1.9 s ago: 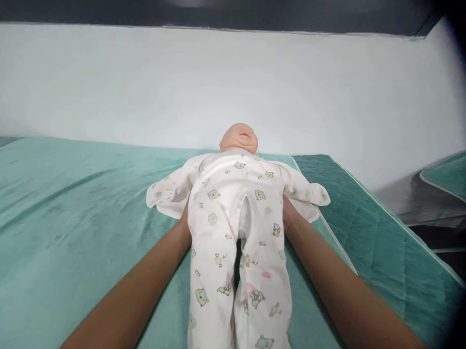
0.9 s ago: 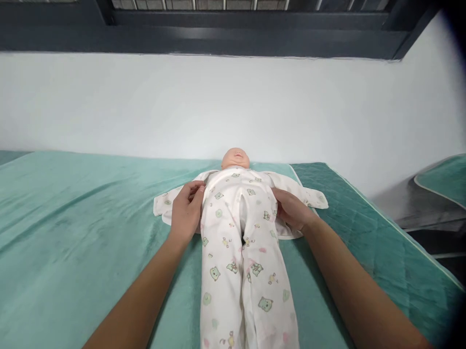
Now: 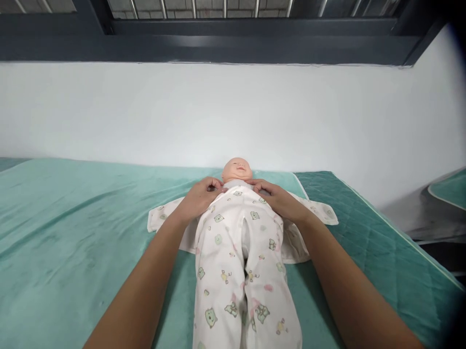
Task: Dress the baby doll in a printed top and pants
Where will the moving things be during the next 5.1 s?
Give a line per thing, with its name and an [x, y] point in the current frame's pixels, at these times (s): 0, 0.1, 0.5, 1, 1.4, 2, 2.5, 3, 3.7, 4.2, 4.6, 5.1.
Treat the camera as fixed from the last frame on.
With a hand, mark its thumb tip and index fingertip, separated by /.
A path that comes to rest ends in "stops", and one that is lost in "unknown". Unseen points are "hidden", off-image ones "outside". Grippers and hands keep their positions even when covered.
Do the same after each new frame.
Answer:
white printed baby pants: [240, 257] [240, 257] [240, 251] [245, 273] [245, 273] [246, 297] [244, 279] [248, 299] [245, 294] [244, 322] [253, 298] [253, 298]
left hand: [227, 188]/[221, 194] [226, 185]/[221, 192] [222, 183]/[218, 185] [207, 203]/[214, 196] outside outside outside outside outside outside outside [206, 257]/[212, 258]
right hand: [254, 194]/[257, 199] [253, 189]/[258, 196] [252, 181]/[257, 186] [285, 229]/[280, 215] outside outside outside outside outside unknown

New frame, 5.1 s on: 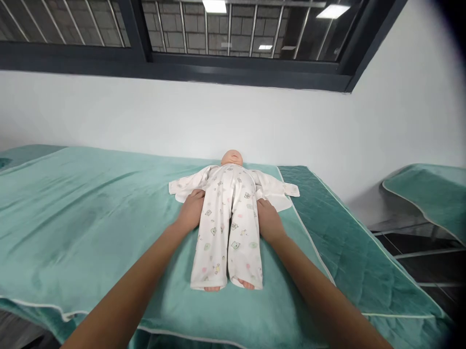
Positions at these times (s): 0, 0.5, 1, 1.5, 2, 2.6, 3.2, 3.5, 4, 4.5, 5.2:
white printed baby top: [267, 187] [270, 186] [270, 187] [270, 190] [271, 191] [269, 194] [266, 189] [247, 185] [244, 184] [234, 183] [232, 183]
left hand: [208, 204]/[212, 207] [223, 203]/[224, 199] [218, 202]/[219, 200] [212, 219]/[214, 222] [210, 219]/[214, 225] [195, 206]/[195, 203] [187, 206]/[184, 200] [186, 206]/[184, 200] [185, 206]/[184, 200] [186, 201]/[179, 198] [234, 202]/[251, 202]
right hand: [255, 209]/[251, 210] [249, 207]/[245, 200] [249, 217]/[245, 208] [261, 219]/[258, 222] [260, 227]/[260, 233] [283, 205]/[290, 202] [278, 183]/[280, 185] [241, 207]/[239, 210] [254, 198]/[251, 200] [237, 166]/[232, 168] [236, 168]/[232, 164]

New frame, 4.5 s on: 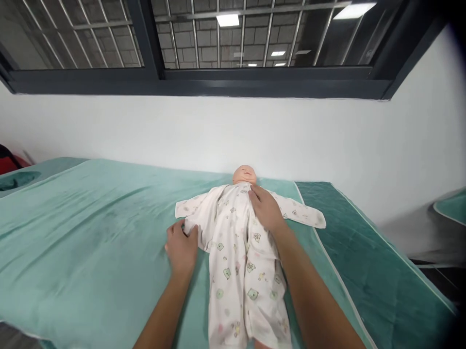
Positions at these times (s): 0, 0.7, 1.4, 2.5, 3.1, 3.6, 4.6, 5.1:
white printed baby top: [246, 207] [245, 207] [248, 215] stops
left hand: [192, 226]/[185, 221] [246, 243]/[267, 245] [246, 177]/[245, 179] [244, 180]/[246, 181] [246, 180]/[246, 180] [244, 181]/[244, 178] [242, 184]/[248, 182] [241, 183]/[251, 182]

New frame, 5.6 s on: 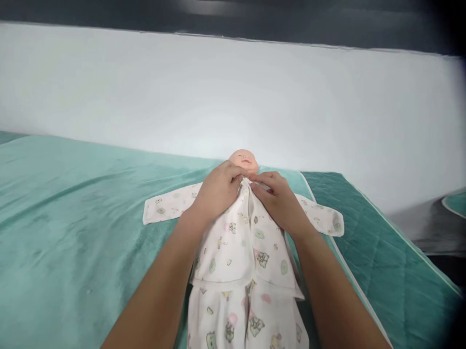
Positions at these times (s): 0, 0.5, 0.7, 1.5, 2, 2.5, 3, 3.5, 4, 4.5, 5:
left hand: [238, 176]/[253, 176] [231, 193]/[245, 186] [234, 197]/[246, 191] [243, 200]/[250, 197] [251, 197]/[251, 200] [252, 197]/[253, 202] [252, 193]/[253, 199] [253, 194]/[256, 204] [250, 197]/[252, 202] [246, 197]/[256, 185] [246, 198]/[253, 180]
right hand: [253, 185]/[247, 180] [259, 208]/[254, 190] [281, 208]/[273, 199] [251, 203]/[253, 201] [261, 200]/[258, 201] [261, 198]/[258, 201] [263, 196]/[258, 194] [252, 204]/[257, 196] [252, 206]/[256, 195] [261, 200]/[256, 197] [262, 200]/[256, 199]

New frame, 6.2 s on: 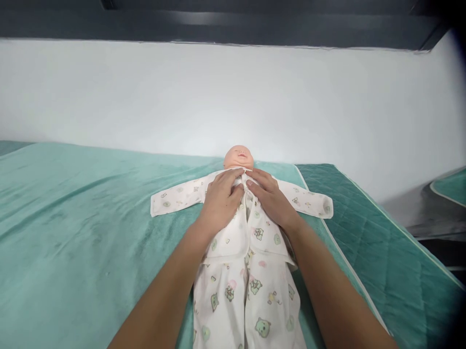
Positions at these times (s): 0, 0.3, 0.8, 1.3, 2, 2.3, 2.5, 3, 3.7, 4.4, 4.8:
left hand: [238, 186]/[248, 171] [241, 185]/[247, 171] [241, 185]/[248, 171] [242, 200]/[244, 204] [249, 207]/[245, 214] [247, 205]/[241, 214] [251, 207]/[245, 216] [253, 208]/[245, 218] [253, 211]/[244, 220] [247, 201]/[254, 195] [245, 196]/[248, 193]
right hand: [248, 182]/[244, 173] [253, 179]/[245, 173] [255, 178]/[245, 173] [247, 201]/[267, 212] [259, 202]/[262, 215] [254, 214]/[256, 218] [257, 214]/[259, 215] [255, 224]/[254, 209] [251, 225]/[252, 212] [255, 207]/[253, 186] [255, 206]/[251, 189]

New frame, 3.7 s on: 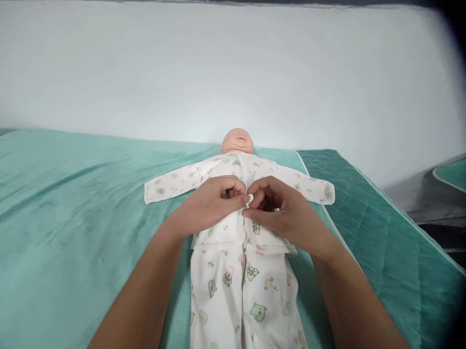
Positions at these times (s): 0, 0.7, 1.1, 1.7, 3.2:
white printed baby pants: [244, 293] [244, 293] [244, 293] [244, 293] [239, 304]
left hand: [250, 196]/[240, 205] [244, 184]/[252, 178] [241, 180]/[244, 177] [188, 174]/[189, 161] outside
right hand: [247, 210]/[249, 197] [252, 192]/[250, 168] [252, 191]/[248, 172] [287, 177]/[289, 169] outside

